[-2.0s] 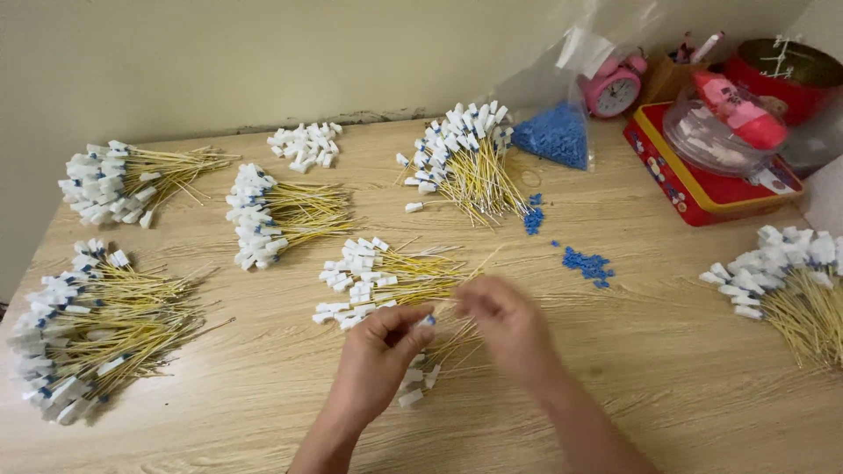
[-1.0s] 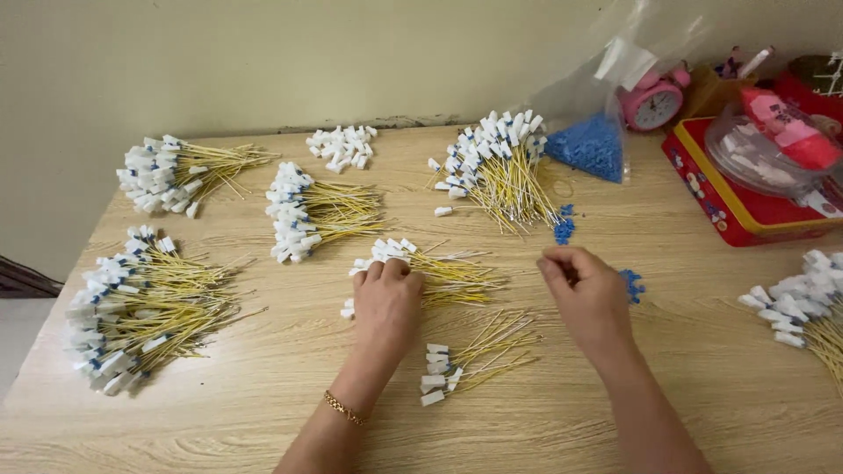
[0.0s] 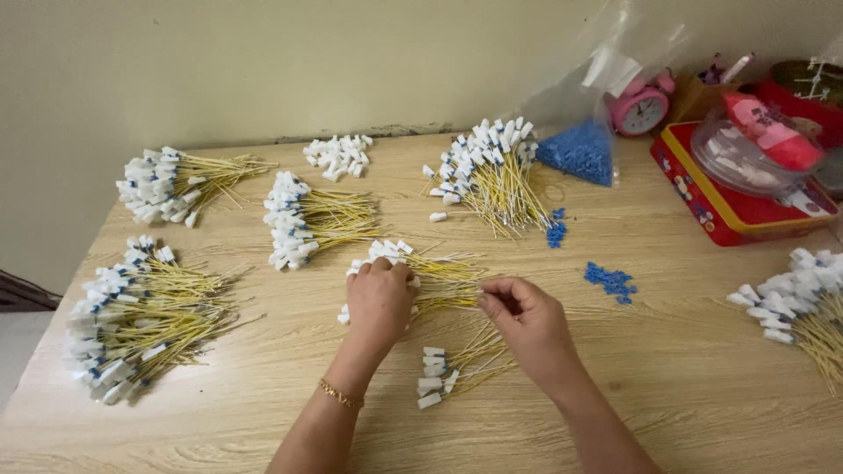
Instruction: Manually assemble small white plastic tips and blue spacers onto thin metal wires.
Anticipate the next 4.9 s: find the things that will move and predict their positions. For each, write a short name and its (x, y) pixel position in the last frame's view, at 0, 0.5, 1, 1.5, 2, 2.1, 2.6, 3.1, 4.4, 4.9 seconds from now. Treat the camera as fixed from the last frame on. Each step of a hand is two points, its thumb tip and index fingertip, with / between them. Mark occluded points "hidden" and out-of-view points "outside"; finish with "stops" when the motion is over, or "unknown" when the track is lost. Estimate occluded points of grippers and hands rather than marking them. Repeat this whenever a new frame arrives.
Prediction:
yellow wire with white tip: hidden (467, 288) (478, 288) (475, 293) (456, 342) stops
small blue spacer: (482, 295) (474, 300) (467, 305) (459, 310) hidden hidden hidden hidden hidden hidden
small bunch of white-tipped wires with blue spacers: (464, 362) (464, 362) (464, 362) (464, 362) (464, 362) (464, 362) (464, 362) (464, 362) (464, 362) (479, 354)
left hand: (412, 286)/(406, 277) (450, 327)/(453, 309) (462, 333)/(465, 314) (457, 331)/(460, 311) (443, 366)/(441, 337) (429, 343)/(430, 319) (405, 293)/(402, 278) (398, 284)/(397, 275) (450, 329)/(446, 318) (481, 364)/(481, 337)
right hand: (481, 301)/(480, 290) (459, 313)/(454, 307) (472, 319)/(464, 311) (469, 326)/(458, 311) (582, 277)/(582, 262) (611, 282)/(610, 258) (571, 281)/(570, 276) (551, 286)/(554, 285) outside (577, 350)/(551, 312)

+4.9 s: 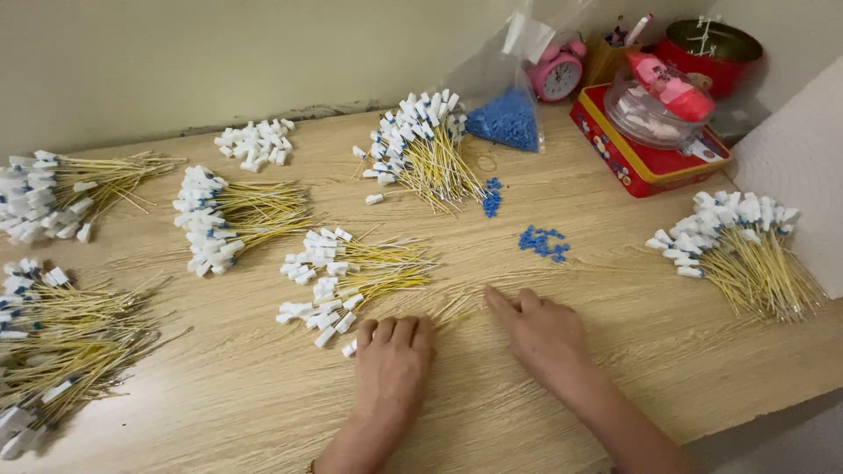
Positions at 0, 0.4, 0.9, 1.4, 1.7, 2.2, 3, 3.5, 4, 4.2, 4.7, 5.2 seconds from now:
small bunch of white-tipped wires with blue spacers: (419, 337) (419, 336) (421, 338) (424, 337) (423, 342) (413, 355) stops
left hand: (425, 347)/(423, 320) (412, 348)/(420, 334) (413, 353)/(421, 342) (417, 354)/(425, 342) (416, 338)/(419, 326) (401, 294)/(389, 243) (391, 274)/(392, 252) stops
right hand: (513, 319)/(487, 286) (680, 396)/(677, 357) (647, 366)/(626, 325) (521, 304)/(480, 281) (544, 309)/(509, 285) (456, 285)/(472, 257) (504, 216)/(498, 227) (591, 207)/(576, 215) (431, 251)/(438, 241) (426, 253)/(434, 248) (472, 233)/(474, 235) (521, 223)/(518, 228)

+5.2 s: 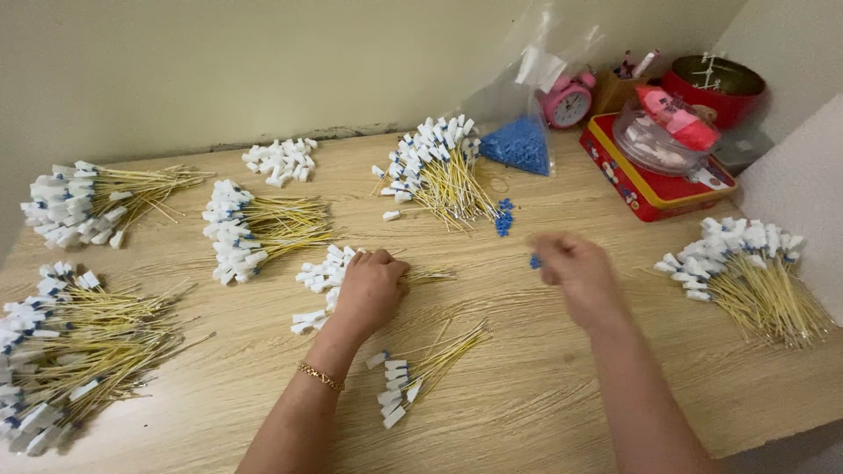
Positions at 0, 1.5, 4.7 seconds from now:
loose bunch of white-tipped yellow wires: (371, 279) (374, 279) (351, 293)
left hand: (405, 288)/(406, 270) (405, 288)/(405, 275) (350, 341)/(343, 323)
right hand: (533, 241)/(529, 247) (477, 269)/(479, 268) (576, 463)/(563, 455)

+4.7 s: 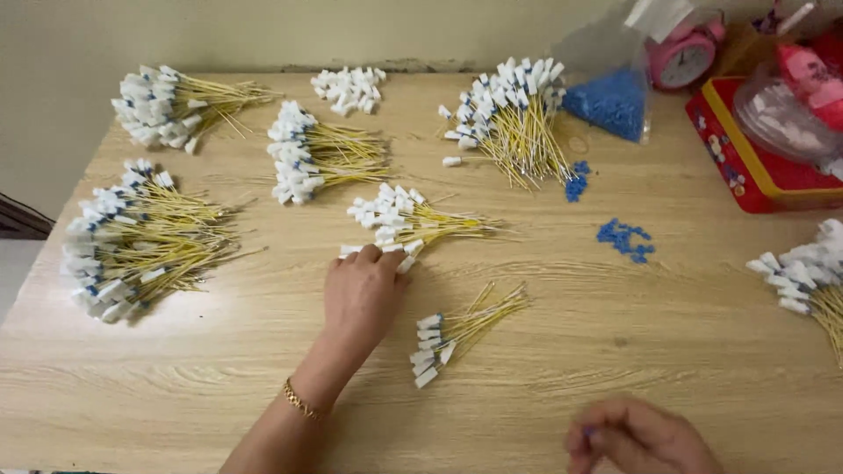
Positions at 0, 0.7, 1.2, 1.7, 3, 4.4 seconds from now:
yellow wire with white tip: (432, 242) (440, 246) (499, 240) (499, 249) (477, 305) hidden
small blue spacer: (587, 431) (507, 299) (487, 276) (473, 276) hidden hidden
left hand: (404, 277)/(400, 258) (419, 276)/(420, 268) (469, 286)/(477, 276) (467, 290)/(476, 278) (386, 255)/(379, 238) (470, 278)/(470, 274)
right hand: (611, 446)/(599, 435) (522, 302)/(507, 291) (500, 281)/(492, 269) (483, 283)/(477, 274) (617, 270)/(615, 253) (576, 270)/(584, 267)

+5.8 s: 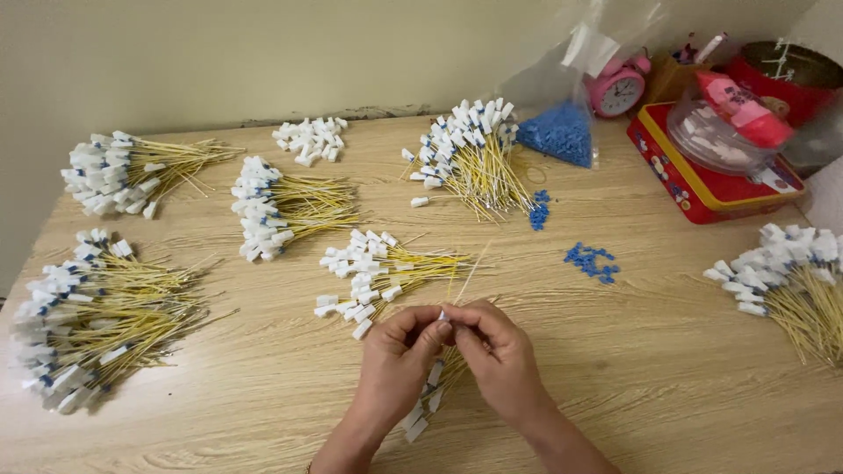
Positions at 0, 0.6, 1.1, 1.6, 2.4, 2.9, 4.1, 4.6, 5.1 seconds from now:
yellow wire with white tip: (464, 286) (446, 340) hidden hidden hidden hidden hidden hidden hidden
yellow wire with white tip: hidden hidden hidden hidden (455, 276) (466, 281) (459, 287) (459, 330) (439, 324)
left hand: (443, 325)/(449, 315) (394, 319)/(383, 302) (390, 288)/(378, 289) (393, 302)/(378, 300) (423, 319)/(431, 304) (444, 329)/(452, 313) (439, 326)/(454, 315) (430, 347)/(431, 326) (359, 287)/(358, 273)
right hand: (456, 330)/(445, 313) (543, 312)/(534, 297) (589, 268)/(589, 254) (571, 265)/(570, 261) (495, 305)/(491, 298) (463, 322)/(458, 313) (453, 335)/(442, 315) (552, 267)/(553, 256) (568, 258)/(574, 255)

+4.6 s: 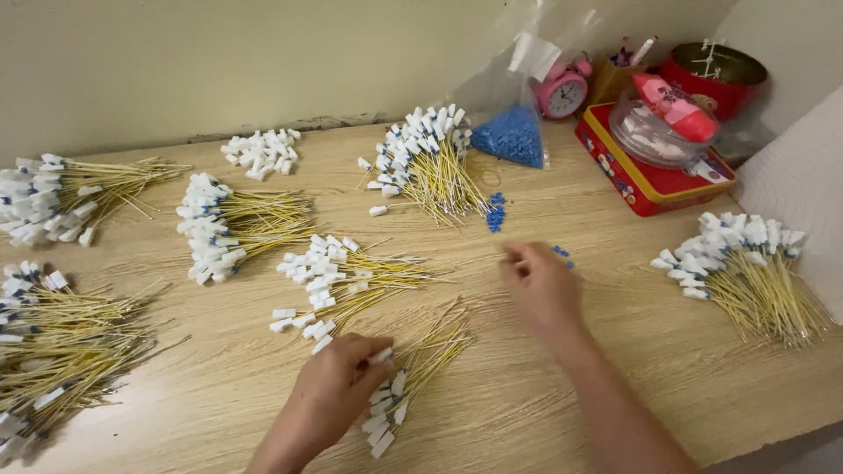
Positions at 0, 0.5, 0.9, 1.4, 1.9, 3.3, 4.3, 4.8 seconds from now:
yellow wire with white tip: (416, 336) (396, 332) (396, 332) (396, 332) hidden hidden hidden hidden
yellow wire with white tip: hidden hidden hidden (359, 303) (401, 317) (400, 322) (402, 330) hidden
small bunch of white-tipped wires with blue spacers: (410, 377) (410, 377) (410, 377) (410, 377) (410, 377) (410, 369) (400, 362) (388, 377)
left hand: (386, 357)/(387, 335) (311, 303)/(309, 288) (323, 304)/(315, 297) (330, 317)/(328, 303) (399, 359)/(394, 344) (432, 385)/(387, 332) (406, 380)/(390, 343) (336, 315)/(331, 296)
right hand: (501, 264)/(502, 253) (517, 254)/(522, 250) (484, 274)/(483, 269) (436, 314)/(426, 302) (399, 348)/(394, 340) (457, 311)/(429, 296) (705, 410)/(710, 402) (575, 353)/(580, 332)

